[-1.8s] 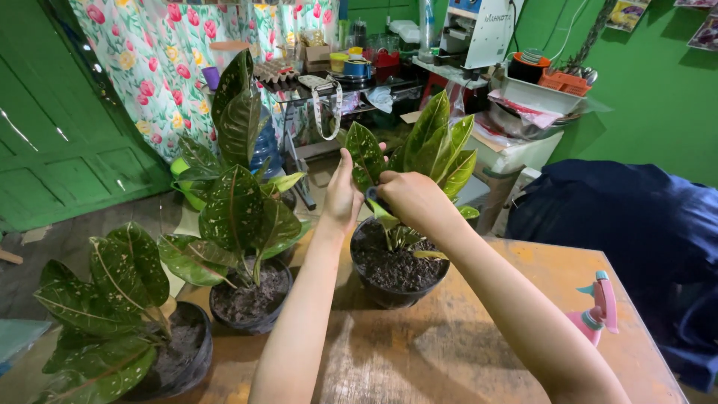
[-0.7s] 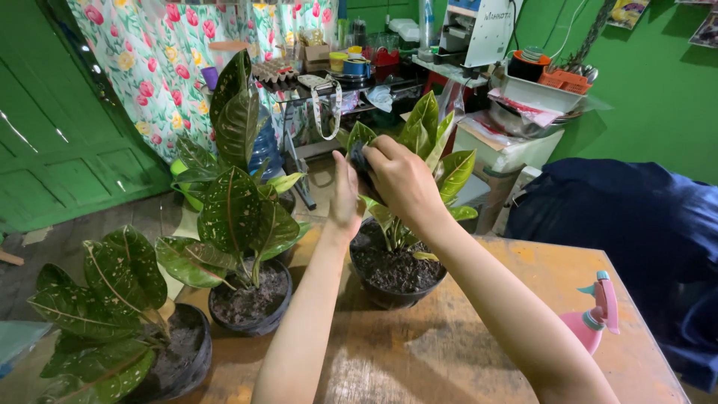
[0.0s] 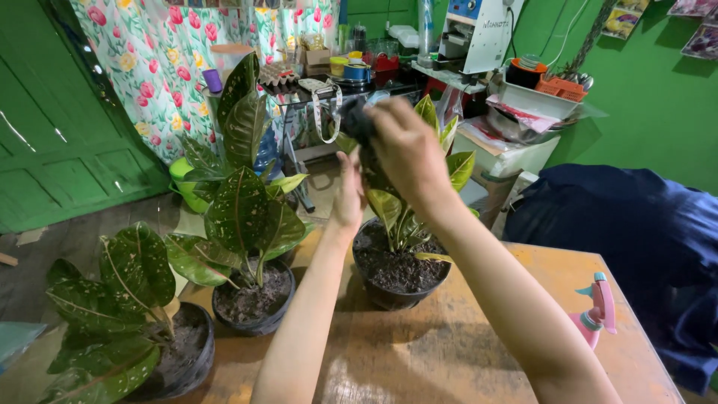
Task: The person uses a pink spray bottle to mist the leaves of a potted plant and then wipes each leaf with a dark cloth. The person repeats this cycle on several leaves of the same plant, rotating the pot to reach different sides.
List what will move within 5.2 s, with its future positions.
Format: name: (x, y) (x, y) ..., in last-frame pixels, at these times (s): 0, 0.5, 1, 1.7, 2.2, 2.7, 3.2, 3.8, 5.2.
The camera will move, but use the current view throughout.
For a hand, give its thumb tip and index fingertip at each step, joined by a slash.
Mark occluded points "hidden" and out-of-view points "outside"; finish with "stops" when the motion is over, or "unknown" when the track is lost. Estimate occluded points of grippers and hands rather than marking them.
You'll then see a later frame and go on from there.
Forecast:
dark cloth: (356, 119) (458, 89) (408, 112) (401, 149) (405, 128) (406, 150) (407, 165) hidden (388, 149)
left hand: (345, 148)/(374, 129) (400, 109)/(400, 89) (388, 119)/(400, 109) (359, 101)/(400, 113) (353, 115)/(407, 117) (350, 127)/(401, 135) (350, 126)/(402, 133) (349, 127)/(398, 136) (333, 114)/(401, 104)
right hand: (375, 133)/(366, 112) (471, 81)/(478, 66) (424, 125)/(419, 105) (409, 152)/(403, 152) (412, 129)/(405, 118) (416, 155)/(409, 146) (416, 164)/(408, 166) (424, 170)/(414, 173) (405, 158)/(395, 144)

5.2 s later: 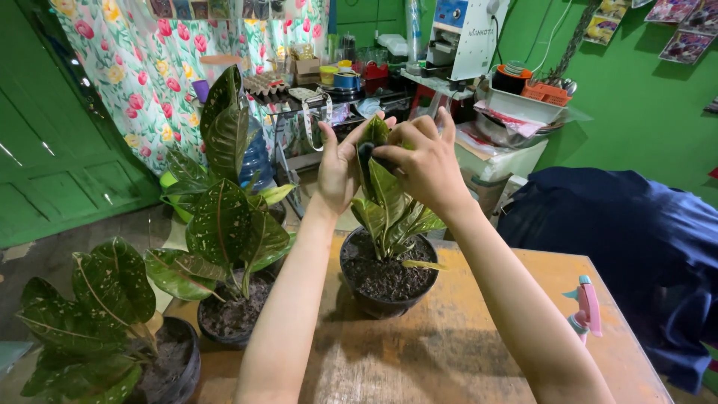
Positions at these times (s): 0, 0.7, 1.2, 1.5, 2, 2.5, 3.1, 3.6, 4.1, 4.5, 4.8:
dark cloth: (371, 156) (396, 106) (481, 213) (482, 284) (465, 324) (454, 337) (475, 356) stops
pink spray bottle: (583, 316) (583, 316) (583, 316) (583, 316) (583, 316) (583, 316) (583, 316) (583, 319) (490, 350) (424, 365) (417, 365)
left hand: (316, 123)/(383, 112) (321, 122)/(383, 110) (329, 210)/(342, 196) (337, 275)/(337, 262) (363, 316)/(353, 304) (368, 320)/(361, 308) (365, 326)/(358, 313) (366, 327)/(358, 317) (332, 281)/(332, 272) (344, 280)/(335, 262) (342, 281)/(334, 264)
right hand: (389, 164)/(378, 151) (412, 111)/(400, 99) (491, 202)/(485, 186) (493, 280)/(484, 263) (472, 343)/(454, 325) (455, 364)/(450, 329) (544, 317)/(597, 305) (563, 302)/(576, 285) (501, 322)/(494, 296) (422, 337)/(425, 317) (413, 331)/(412, 323)

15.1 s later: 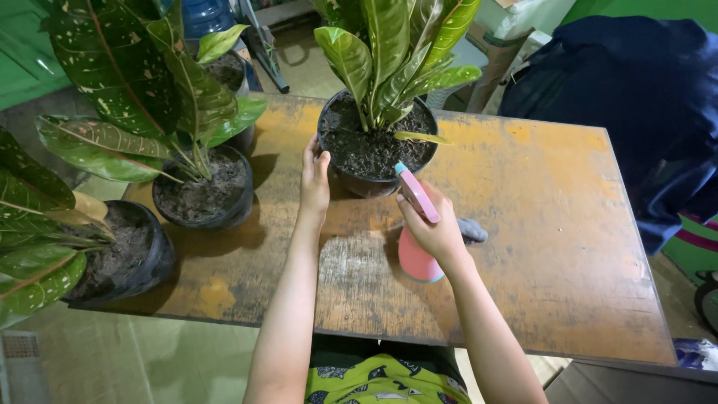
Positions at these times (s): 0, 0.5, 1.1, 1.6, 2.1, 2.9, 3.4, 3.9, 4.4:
pink spray bottle: (421, 232) (418, 233) (423, 243) (422, 247) (421, 246) (420, 246) (405, 236) stops
right hand: (400, 202)/(403, 200) (394, 204)/(399, 201) (395, 212)/(403, 213) (399, 217)/(400, 215) (402, 218)/(402, 217) (393, 211)/(402, 221) (372, 193)/(386, 205) (372, 185)/(385, 198) (373, 188)/(384, 198)

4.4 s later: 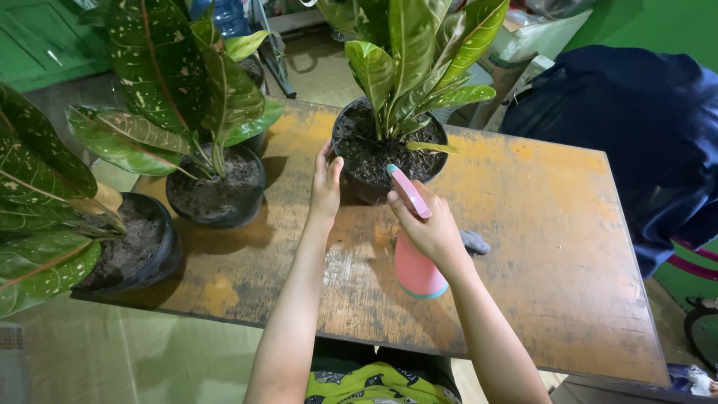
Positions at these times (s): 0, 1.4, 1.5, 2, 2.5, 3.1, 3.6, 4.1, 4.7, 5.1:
pink spray bottle: (417, 241) (416, 248) (418, 248) (435, 252) (442, 250) (447, 239) (443, 247) (446, 246) (438, 245) (437, 245)
potted plant with light green leaves: (392, 117) (400, 119) (403, 120) (411, 129) (408, 128) (409, 124) (404, 126) stops
left hand: (340, 158)/(332, 137) (360, 167)/(334, 142) (369, 174)/(334, 148) (340, 118)/(351, 115) (358, 122)/(358, 124) (354, 152)/(353, 131) (344, 145)/(346, 126) stops
right hand: (388, 194)/(397, 204) (399, 210)/(405, 206) (400, 213)/(405, 205) (429, 219)/(429, 215) (442, 218)/(445, 196) (424, 217)/(425, 235) (411, 220)/(424, 227) (415, 214)/(428, 227) (408, 216)/(419, 227) (406, 216)/(420, 229)

